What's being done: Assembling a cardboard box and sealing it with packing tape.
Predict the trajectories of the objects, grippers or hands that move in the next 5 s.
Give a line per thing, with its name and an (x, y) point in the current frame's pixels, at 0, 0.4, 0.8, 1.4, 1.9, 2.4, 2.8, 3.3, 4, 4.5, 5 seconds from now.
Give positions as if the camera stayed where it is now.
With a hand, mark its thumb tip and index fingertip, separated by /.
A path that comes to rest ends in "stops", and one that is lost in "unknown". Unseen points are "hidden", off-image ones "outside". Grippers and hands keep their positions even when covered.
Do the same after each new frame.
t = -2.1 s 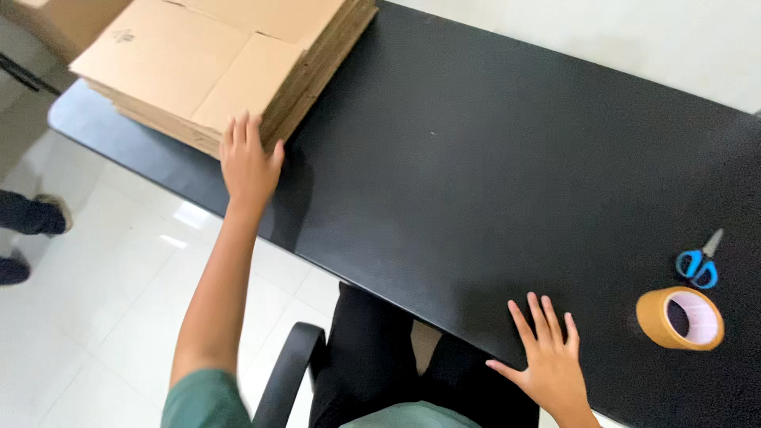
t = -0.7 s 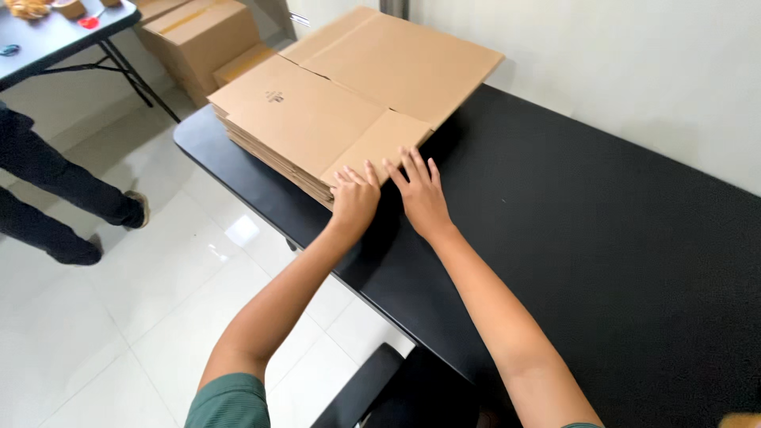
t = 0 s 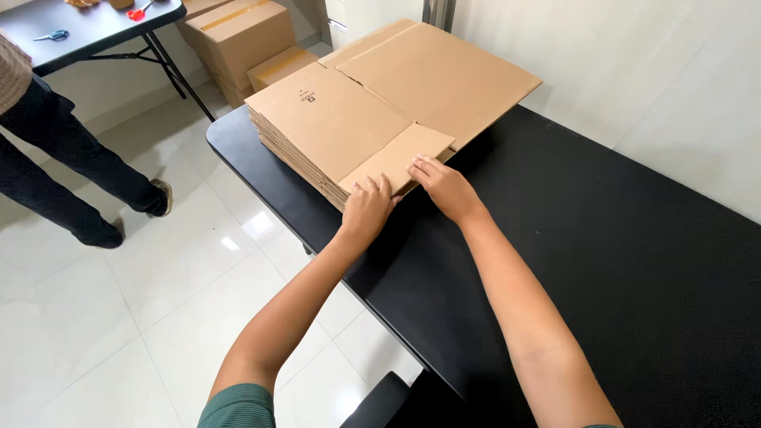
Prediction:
brown cardboard box: (386, 101) (396, 103) (438, 115) outside outside outside outside outside outside outside outside
left hand: (399, 199)/(381, 176) (357, 186)/(361, 169) (345, 193)/(354, 168) (471, 197)/(471, 196) (676, 76)/(691, 61) outside/(717, 43) (693, 157)/(687, 155) (728, 146)/(692, 122) (760, 179)/outside outside outside
right hand: (413, 181)/(412, 172) (414, 178)/(407, 163) (483, 192)/(468, 171) outside outside outside outside outside outside outside outside

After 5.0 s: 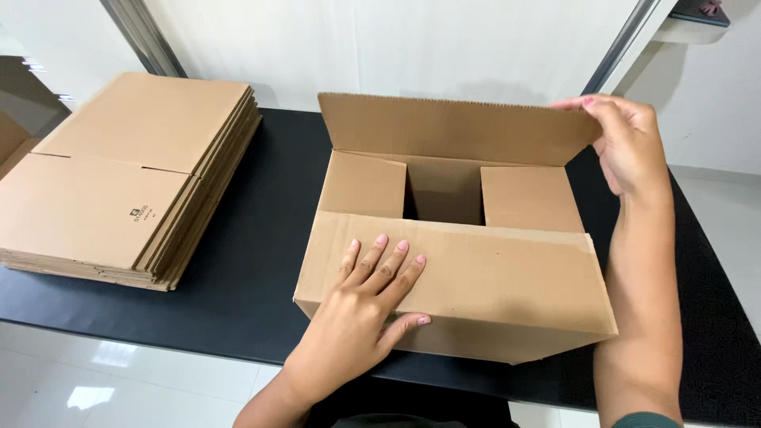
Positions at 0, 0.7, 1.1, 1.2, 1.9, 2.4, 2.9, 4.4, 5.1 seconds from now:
brown cardboard box: (452, 232) (446, 246) (438, 244) (439, 249) (416, 226) (417, 227) (416, 247) (417, 253) (415, 255)
left hand: (428, 319)/(425, 259) (276, 252)/(276, 209) (346, 191)/(328, 164) (344, 189)/(344, 199) (302, 281)/(301, 245) (284, 271)/(294, 261) (269, 258)/(283, 242) (311, 334)/(347, 302) (369, 289)/(377, 258)
right hand: (590, 102)/(562, 108) (563, 227)/(539, 227) (542, 219)/(574, 207) (545, 216)/(565, 205) (510, 311)/(521, 271) (501, 303)/(521, 289) (522, 304)/(508, 299) (548, 366)/(471, 345) (494, 290)/(514, 252)

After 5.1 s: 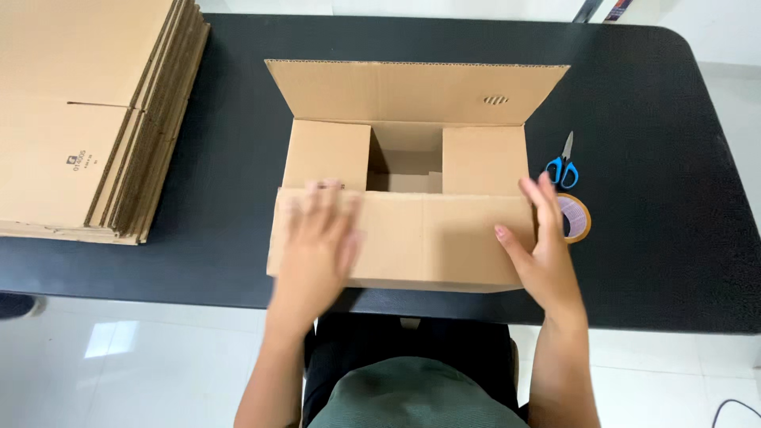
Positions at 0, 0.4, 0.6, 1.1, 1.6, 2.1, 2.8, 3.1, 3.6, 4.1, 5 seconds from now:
roll of brown packing tape: (571, 219) (571, 219) (571, 219) (571, 219) (562, 218) (589, 190) (443, 201) (439, 188) (425, 184) (427, 181) (418, 188)
left hand: (355, 233)/(362, 198) (427, 252)/(415, 198) (430, 258)/(411, 195) (447, 252)/(421, 190) (448, 254)/(422, 191) (445, 254)/(419, 191) (439, 246)/(420, 175) (443, 233)/(408, 161) (408, 208)/(387, 167) (410, 206)/(382, 154) (395, 204)/(403, 162)
right hand: (499, 225)/(523, 179) (492, 114)/(494, 58) (482, 181)/(470, 191) (439, 230)/(439, 183) (535, 238)/(552, 216) (537, 240)/(560, 223) (433, 252)/(426, 229) (412, 241)/(417, 210) (435, 209)/(500, 183) (428, 197)/(464, 121) (416, 224)/(443, 173)

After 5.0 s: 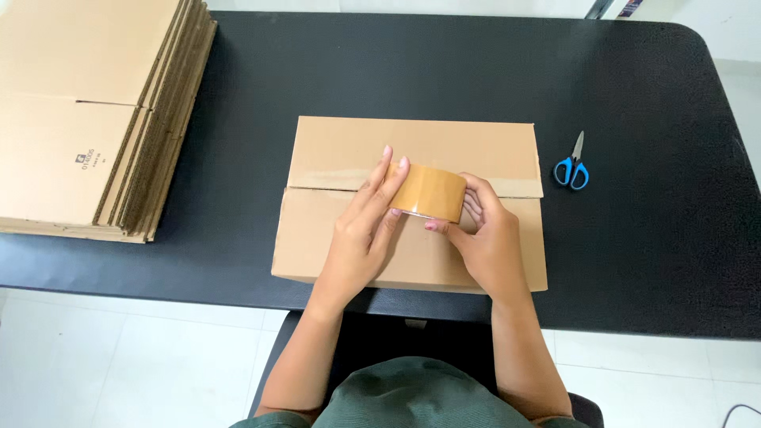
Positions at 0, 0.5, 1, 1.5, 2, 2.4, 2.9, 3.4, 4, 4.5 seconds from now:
roll of brown packing tape: (427, 193) (425, 191) (421, 193) (419, 207) (419, 203) (421, 202) (420, 202) (415, 202) (417, 212) (419, 201)
left hand: (402, 207)/(411, 164) (400, 206)/(389, 160) (400, 209)/(388, 172) (393, 208)/(396, 184) (402, 207)/(392, 182) (401, 207)/(389, 180) (401, 206)/(390, 182) (396, 201)/(389, 172) (394, 203)/(397, 184) (392, 190)/(381, 235)
right hand: (423, 227)/(451, 175) (421, 223)/(445, 178) (417, 228)/(442, 179) (401, 218)/(413, 191) (426, 217)/(417, 208) (433, 217)/(433, 210) (434, 213)/(434, 207) (442, 209)/(431, 199) (431, 196)/(419, 193) (441, 214)/(429, 188)

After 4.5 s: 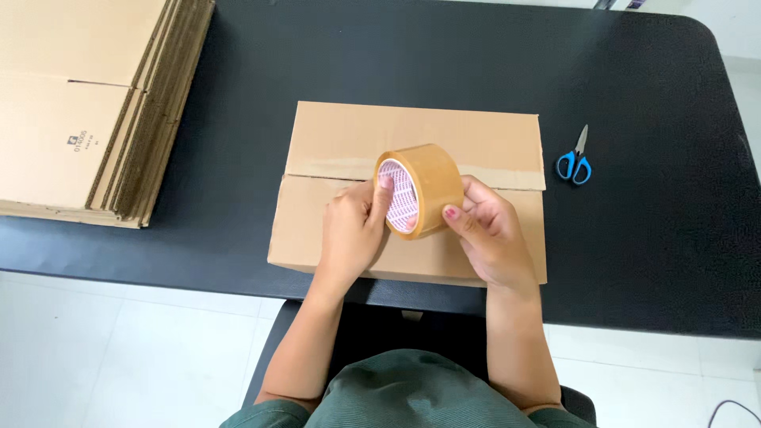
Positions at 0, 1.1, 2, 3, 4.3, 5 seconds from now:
roll of brown packing tape: (419, 190) (401, 202) (397, 194) (398, 209) (401, 241) (400, 240)
left hand: (391, 179)/(379, 225) (370, 185)/(376, 210) (371, 191)/(379, 223) (390, 216)/(404, 205) (373, 211)/(381, 196) (377, 222)/(382, 203)
right hand: (440, 204)/(428, 178) (407, 239)/(395, 203) (405, 229)/(394, 220) (415, 246)/(401, 235) (411, 283)/(390, 251) (412, 271)/(389, 243)

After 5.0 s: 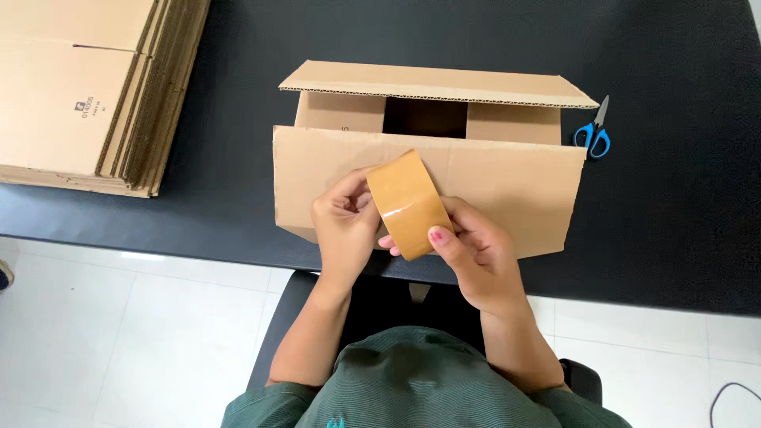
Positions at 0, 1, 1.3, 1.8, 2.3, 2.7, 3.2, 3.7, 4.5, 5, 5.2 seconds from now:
roll of brown packing tape: (409, 204) (404, 211) (407, 220) (402, 230) (404, 213) (400, 204) (412, 191) (418, 183) (428, 236) (421, 245) (424, 233)
left hand: (385, 189)/(391, 168) (383, 194)/(387, 173) (375, 193)/(384, 170) (370, 192)/(372, 174) (380, 196)/(381, 173) (391, 207)/(395, 191) (395, 212)/(401, 195) (394, 208)/(411, 201) (313, 192)/(338, 191) (415, 227)/(429, 219) (410, 214)/(430, 208)
right hand: (421, 232)/(398, 204) (425, 251)/(400, 228) (428, 269)/(408, 240) (429, 293)/(412, 275) (427, 259)/(403, 243) (415, 251)/(389, 230) (440, 230)/(420, 208) (442, 225)/(426, 181) (476, 165)/(419, 209) (446, 161)/(382, 156) (445, 154)/(391, 146)

